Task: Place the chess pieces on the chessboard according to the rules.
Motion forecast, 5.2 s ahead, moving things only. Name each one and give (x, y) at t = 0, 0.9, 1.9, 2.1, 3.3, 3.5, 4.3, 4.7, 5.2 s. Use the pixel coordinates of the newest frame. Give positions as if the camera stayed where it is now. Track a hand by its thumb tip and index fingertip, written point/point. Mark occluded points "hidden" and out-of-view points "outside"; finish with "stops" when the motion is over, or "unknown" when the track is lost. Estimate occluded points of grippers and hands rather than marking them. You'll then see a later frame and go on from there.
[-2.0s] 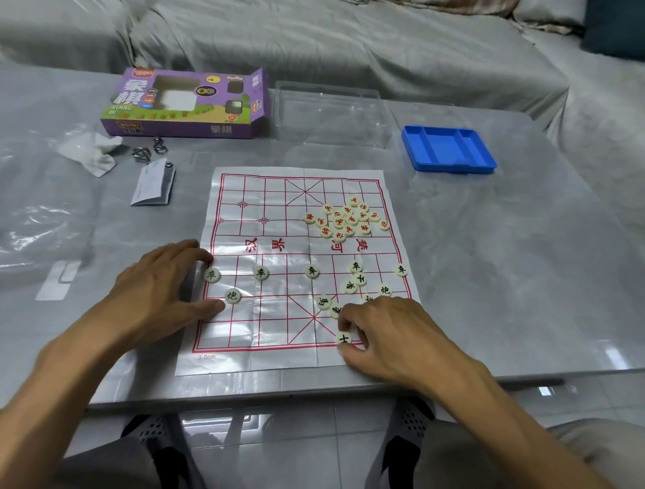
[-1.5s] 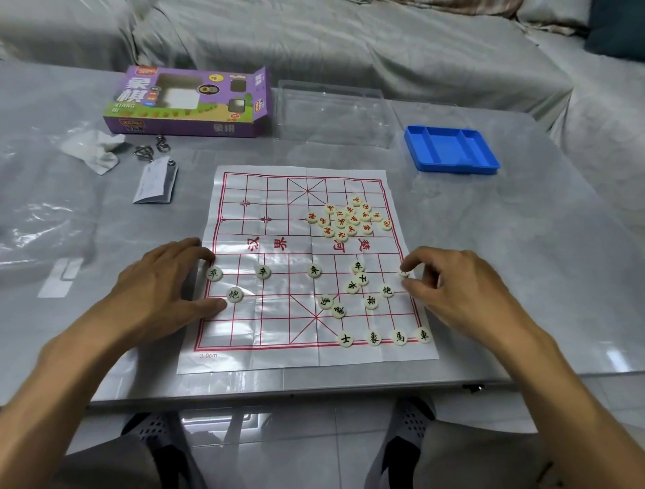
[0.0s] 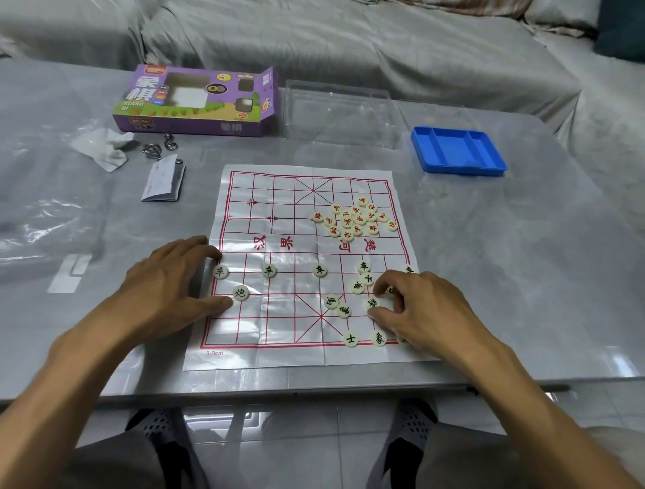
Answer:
black general chess piece: (373, 301) (346, 316) (325, 342) stops
black advisor chess piece: (367, 278) (367, 278) (367, 280) (367, 280) (374, 284) (375, 288) (294, 343) stops
right hand: (367, 303)/(369, 283) (346, 314)/(334, 298) (360, 282)/(357, 266) (359, 285)/(348, 263) (370, 286)/(370, 269) (370, 289)/(372, 274) (279, 342)/(291, 327) (279, 339)/(295, 322) (319, 296)/(332, 286)

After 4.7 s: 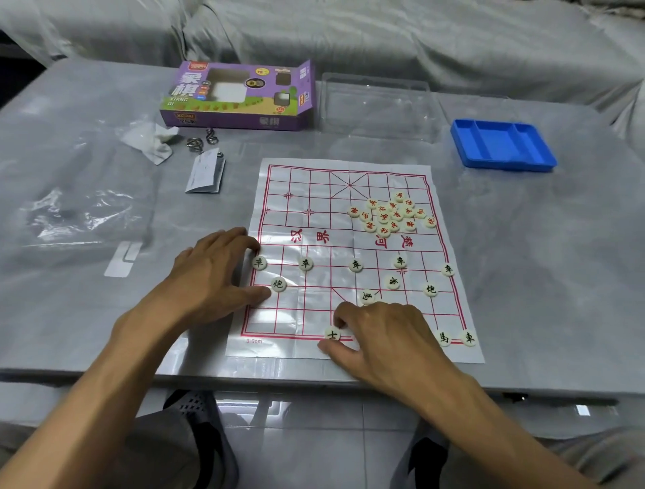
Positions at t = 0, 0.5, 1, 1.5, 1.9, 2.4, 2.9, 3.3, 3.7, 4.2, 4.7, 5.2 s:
black horse chess piece: (368, 297) (368, 298) (347, 296) (304, 333) (304, 333) (300, 330) (274, 333) stops
black elephant chess piece: (380, 307) (380, 307) (380, 307) (380, 307) (380, 307) (380, 307) (380, 307) (380, 307) (380, 307) (322, 318) (304, 333) (303, 335)
right hand: (317, 332)/(332, 315) (357, 291)/(369, 282) (340, 297)/(345, 284) (302, 333)/(295, 314) (300, 330)/(296, 304) (297, 331)/(302, 316) (271, 328)/(273, 308) (403, 268)/(399, 252) (382, 303)/(367, 290) (312, 324)/(319, 308) (291, 332)/(302, 316) (408, 274)/(408, 258)

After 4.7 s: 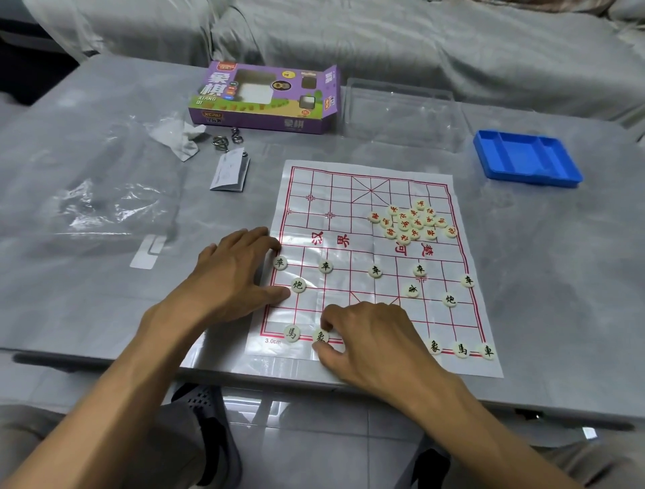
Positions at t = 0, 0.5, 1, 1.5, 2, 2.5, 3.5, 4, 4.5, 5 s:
black chariot chess piece: (412, 290) (412, 290) (411, 292) (401, 291) (275, 333) (261, 330) stops
left hand: (294, 289)/(283, 239) (294, 289)/(284, 240) (294, 290)/(284, 241) (295, 289)/(283, 240) (286, 285)/(282, 241) (287, 286)/(280, 245) (287, 284)/(282, 241) (287, 283)/(283, 240) (286, 283)/(282, 241) (308, 293)/(307, 271)
right hand: (311, 334)/(321, 318) (429, 282)/(429, 267) (399, 291)/(415, 287) (396, 291)/(399, 280) (268, 334)/(274, 321) (254, 331)/(264, 318) (446, 304)/(447, 276) (445, 304)/(443, 288) stops

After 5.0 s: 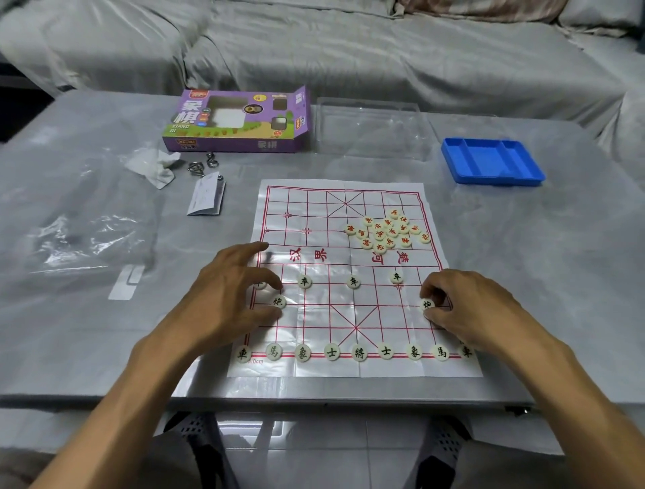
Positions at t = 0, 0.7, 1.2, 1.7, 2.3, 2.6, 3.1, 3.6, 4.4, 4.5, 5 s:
left hand: (286, 310)/(285, 289) (284, 310)/(286, 293) (287, 312)/(286, 293) (283, 313)/(284, 294) (285, 313)/(287, 291) (285, 315)/(287, 292) (288, 313)/(286, 294) (277, 262)/(283, 248) (274, 239)/(283, 228) stops
right hand: (423, 308)/(419, 293) (423, 310)/(420, 294) (393, 277)/(389, 263) (393, 285)/(394, 268) (409, 284)/(414, 265) (398, 285)/(401, 274) (397, 286)/(400, 273) (419, 263)/(420, 242) (414, 240)/(421, 226) (415, 241)/(422, 228) (414, 241)/(418, 220)

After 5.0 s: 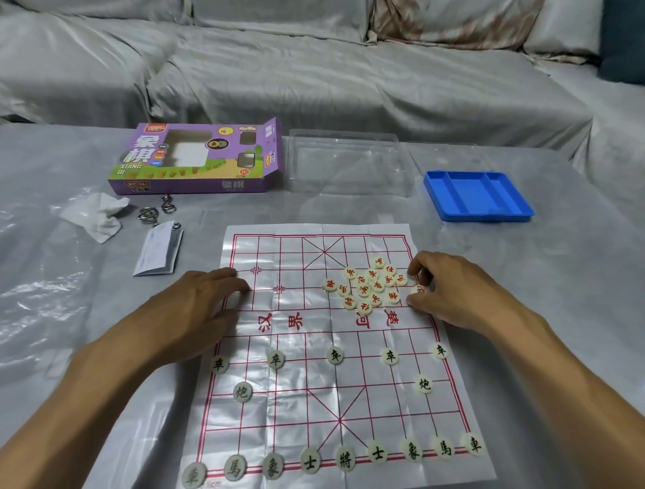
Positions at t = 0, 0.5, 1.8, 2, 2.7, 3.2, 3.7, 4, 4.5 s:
red-character chess piece: (419, 289) (404, 292) hidden hidden (400, 293) (400, 293) hidden hidden hidden
red-character chess piece: (392, 296) (392, 296) (391, 285) (391, 283) (418, 284) (419, 286) hidden hidden hidden
left hand: (237, 308)/(250, 285) (239, 308)/(252, 283) (242, 309)/(253, 278) (245, 311)/(253, 277) stops
right hand: (402, 296)/(405, 272) (390, 309)/(384, 265) (355, 310)/(362, 295) (388, 290)/(383, 274) (409, 290)/(406, 275) (410, 293)/(408, 274) (384, 291)/(390, 288) (382, 280)/(381, 277) (375, 297)/(381, 286)

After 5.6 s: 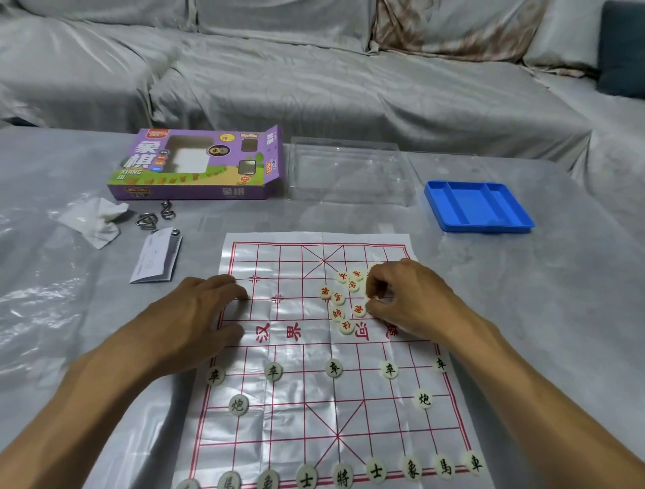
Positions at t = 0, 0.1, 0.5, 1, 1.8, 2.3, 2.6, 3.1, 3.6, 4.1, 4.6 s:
right hand: (364, 301)/(365, 292) (361, 293)/(364, 284) (368, 296)/(360, 280) (366, 297)/(365, 282) (370, 293)/(362, 283) (380, 283)/(374, 278) (390, 275)/(382, 270) (398, 269)/(389, 255) (380, 272)/(369, 257) (376, 269)/(371, 258) (381, 273)/(377, 259)

